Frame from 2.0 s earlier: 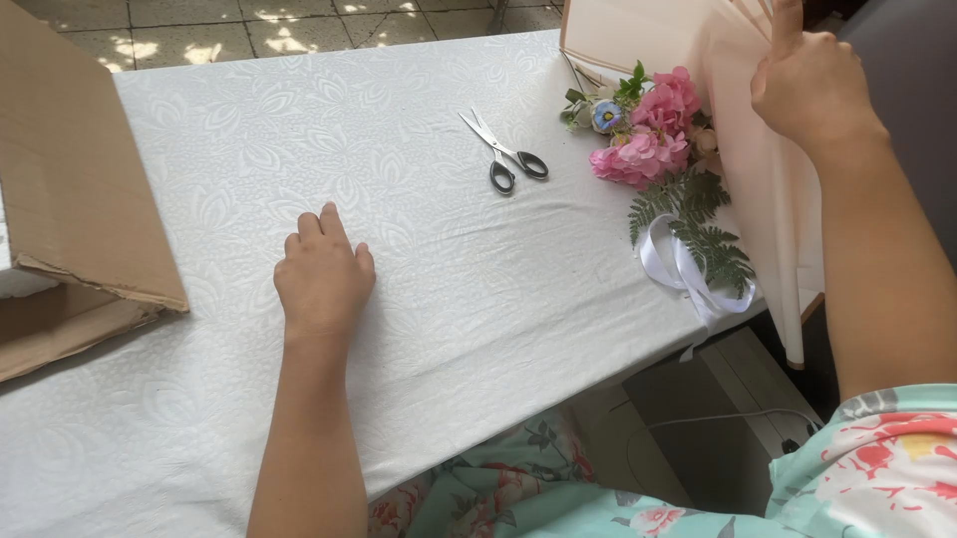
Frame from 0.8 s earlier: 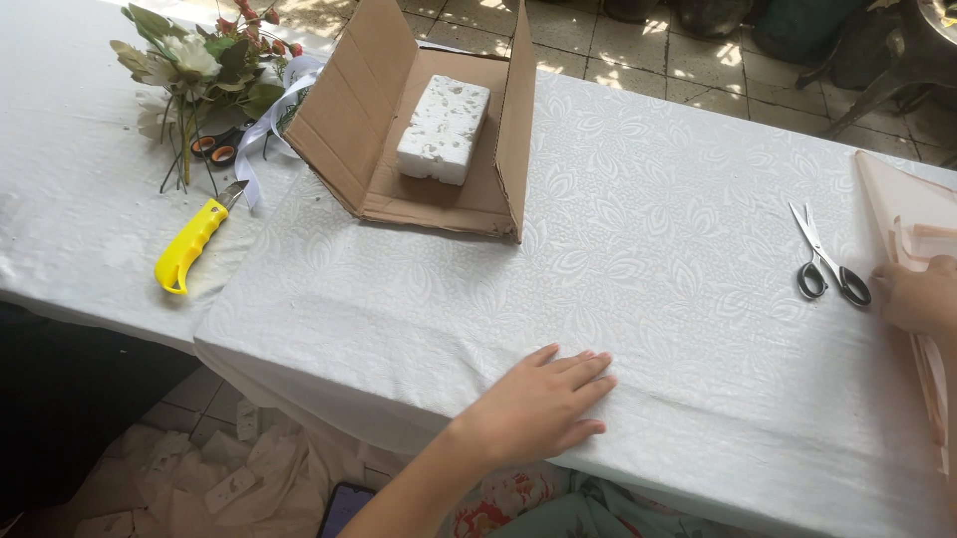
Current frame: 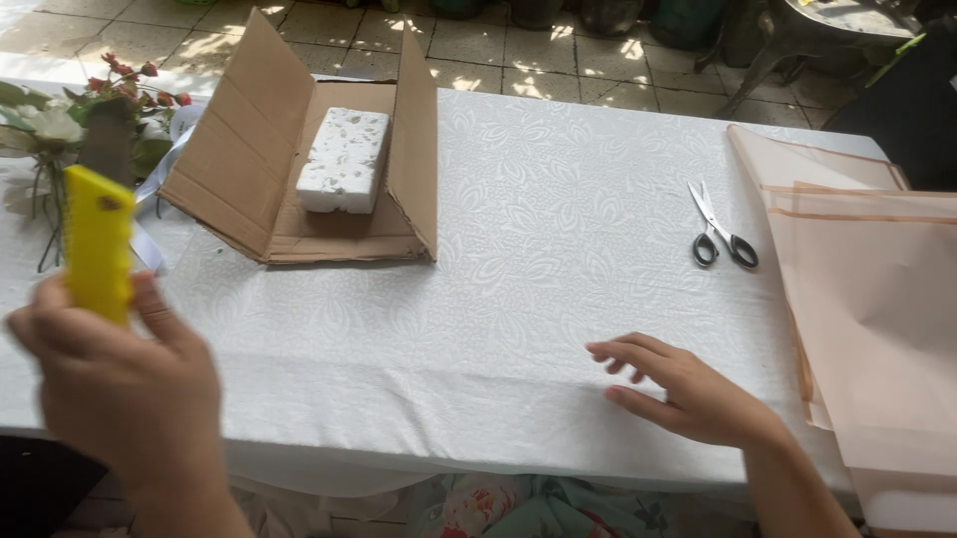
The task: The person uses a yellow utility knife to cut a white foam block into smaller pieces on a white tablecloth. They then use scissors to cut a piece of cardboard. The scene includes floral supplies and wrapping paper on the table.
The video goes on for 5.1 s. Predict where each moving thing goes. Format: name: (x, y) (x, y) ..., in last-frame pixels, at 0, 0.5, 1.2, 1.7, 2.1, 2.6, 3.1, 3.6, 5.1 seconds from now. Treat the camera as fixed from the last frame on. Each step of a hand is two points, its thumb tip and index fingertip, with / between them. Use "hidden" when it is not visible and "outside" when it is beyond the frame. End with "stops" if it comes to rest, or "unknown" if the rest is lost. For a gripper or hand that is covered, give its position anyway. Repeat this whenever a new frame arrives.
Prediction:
yellow utility knife: (100, 224) (675, 242) (716, 228) (711, 229) (713, 210) (693, 212) (762, 194) (697, 213) (618, 243)
white foam block: (344, 158) (344, 158) (349, 136) (362, 131) (369, 146) (342, 111) (606, 189) (584, 202) (584, 179)
left hand: (134, 269)/(64, 287) (434, 148)/(394, 128) (395, 184)/(328, 165) (404, 150)/(334, 138) (391, 167)/(325, 167) (363, 153)/(299, 127) (603, 214)/(581, 143) (578, 214)/(546, 160) (566, 208)/(547, 171)
right hand: (612, 395)/(586, 354) (653, 244)/(654, 255) (707, 245)/(735, 242) (714, 236)/(716, 238) (702, 231)/(700, 219) (677, 255)/(681, 226) (745, 235)/(742, 217) (680, 249)/(680, 231) (613, 275)/(627, 241)

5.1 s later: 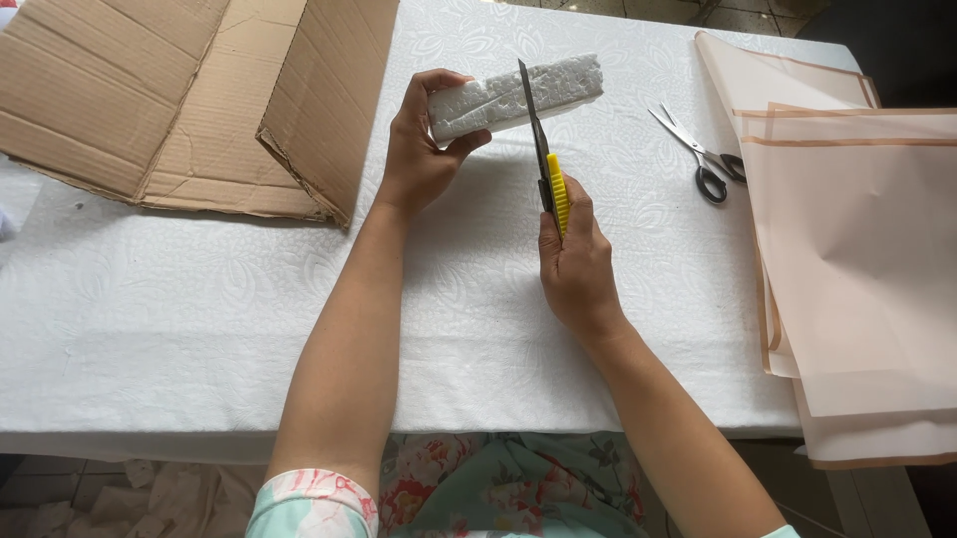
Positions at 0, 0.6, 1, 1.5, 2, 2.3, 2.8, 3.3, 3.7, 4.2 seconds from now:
yellow utility knife: (552, 179) (551, 176) (550, 176) (550, 178) (555, 182) (554, 176) (547, 152) (554, 162) (550, 157) (543, 147)
white foam block: (514, 99) (527, 92) (526, 92) (524, 96) (523, 121) (524, 120) stops
left hand: (491, 137)/(461, 89) (501, 131)/(470, 82) (499, 131)/(468, 82) (499, 134)/(469, 84) (502, 156)/(476, 102) (499, 152)/(481, 99) (510, 115)/(489, 80) stops
right hand: (547, 218)/(562, 176) (543, 215)/(561, 171) (544, 216)/(559, 172) (544, 220)/(558, 175) (551, 222)/(551, 191) (550, 215)/(554, 215) (546, 184)/(561, 148) (549, 186)/(570, 202) (546, 179)/(566, 194) (541, 172)/(559, 184)

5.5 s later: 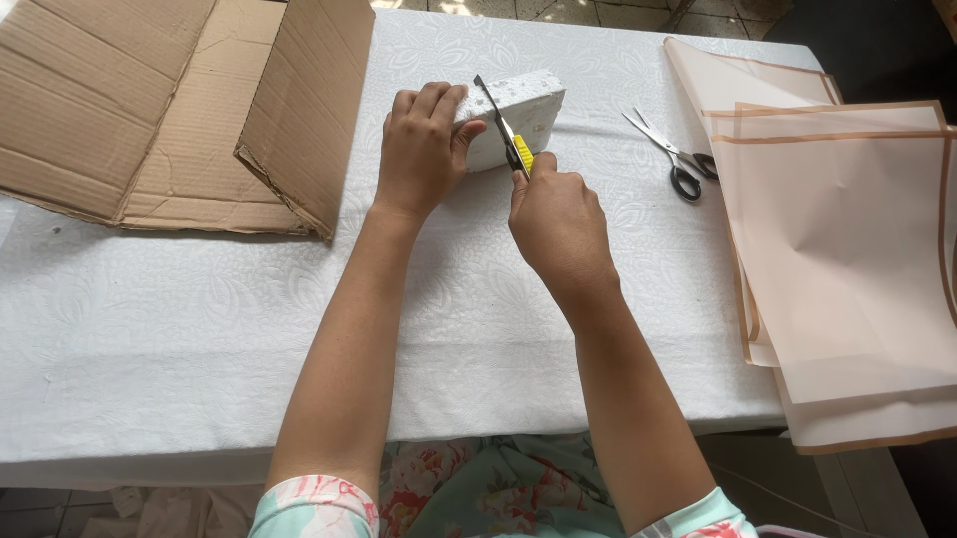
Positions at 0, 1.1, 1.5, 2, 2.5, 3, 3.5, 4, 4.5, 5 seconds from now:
yellow utility knife: (519, 154) (523, 170) (520, 159) (521, 158) (525, 173) (526, 182) (522, 172) (514, 162) (522, 191) (517, 174)
right hand: (519, 175)/(537, 186) (523, 193)/(542, 207) (522, 181)/(535, 190) (524, 172)/(540, 190) (530, 190)/(544, 206) (533, 201)/(547, 219) (529, 186)/(541, 206) (519, 177)/(536, 192) (531, 211)/(547, 227) (523, 189)/(538, 206)

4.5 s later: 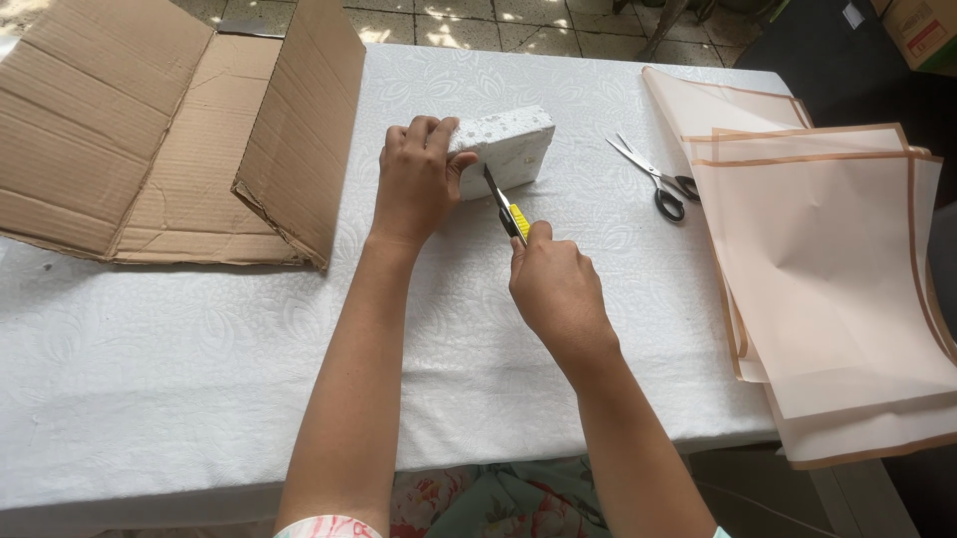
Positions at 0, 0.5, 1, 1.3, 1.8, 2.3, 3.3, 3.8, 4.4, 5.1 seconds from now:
yellow utility knife: (513, 220) (507, 203) (504, 201) (508, 213) (510, 220) (504, 205) (508, 226) (507, 213) (507, 215) (508, 226)
right hand: (523, 239)/(539, 254) (514, 218)/(529, 233) (513, 219)/(527, 232) (516, 232)/(530, 243) (515, 235)/(529, 250) (508, 219)/(522, 232) (515, 245)/(529, 258) (515, 230)/(528, 243) (516, 233)/(527, 245) (516, 245)/(529, 260)

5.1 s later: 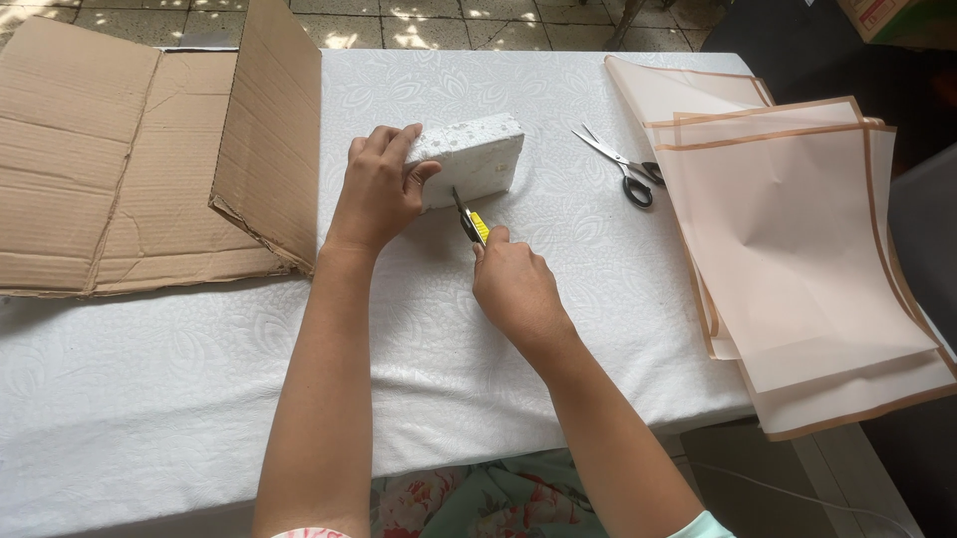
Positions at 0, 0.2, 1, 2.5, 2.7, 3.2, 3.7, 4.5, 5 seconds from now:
yellow utility knife: (474, 226) (473, 221) (471, 216) (475, 227) (476, 230) (487, 214) (497, 219) (503, 234) (652, 182)
white foam block: (453, 161) (452, 159) (453, 155) (453, 160) (451, 160) (458, 140) (478, 148) (475, 144) (504, 201)
left hand: (442, 155)/(419, 127) (442, 156)/(420, 129) (445, 161)/(415, 129) (442, 160)/(412, 130) (441, 161)/(411, 131) (445, 150)/(417, 120) (493, 156)/(452, 125) (488, 148)/(445, 115) (536, 186)/(504, 157)
right hand: (483, 244)/(498, 258) (480, 237)/(494, 252) (481, 232)/(495, 243) (485, 241)/(499, 254) (484, 246)/(498, 261) (494, 233)/(509, 245) (504, 247)/(475, 192) (522, 260)/(501, 210) (603, 219)/(632, 191)

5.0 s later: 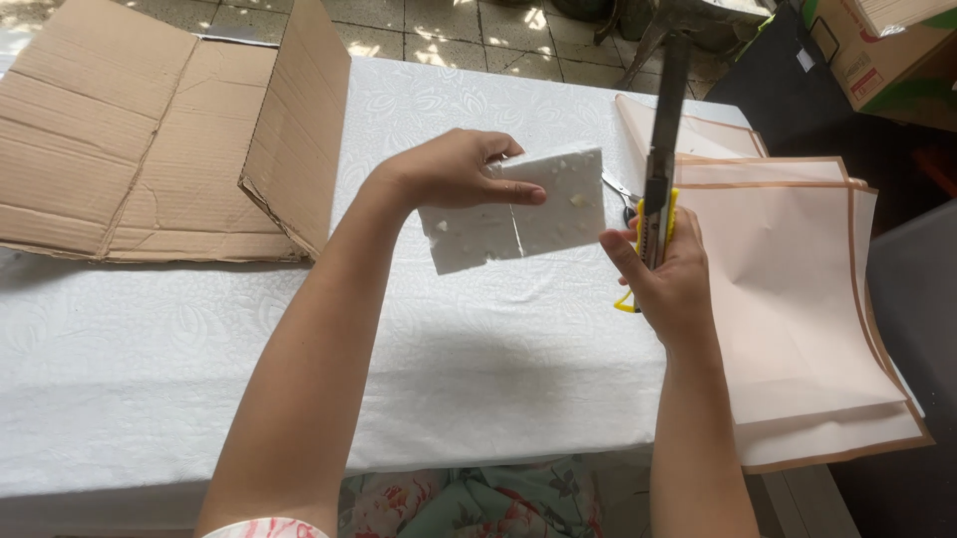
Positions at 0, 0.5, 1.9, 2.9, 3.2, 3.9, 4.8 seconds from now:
yellow utility knife: (655, 209) (614, 207) (582, 215) (588, 224) (537, 286) (524, 286) (519, 299)
white foam block: (516, 212) (554, 197) (506, 225) (469, 226) (473, 224) stops
jagged white foam piece: hidden (244, 328) (66, 333) stops
left hand: (549, 201)/(519, 172) (260, 247)/(249, 233) unknown
right hand: (607, 238)/(635, 217) (577, 211)/(594, 211) (545, 234)/(561, 224) (580, 233)/(586, 211) (541, 304)/(545, 248) (532, 317)/(530, 257) (533, 320)/(518, 264)

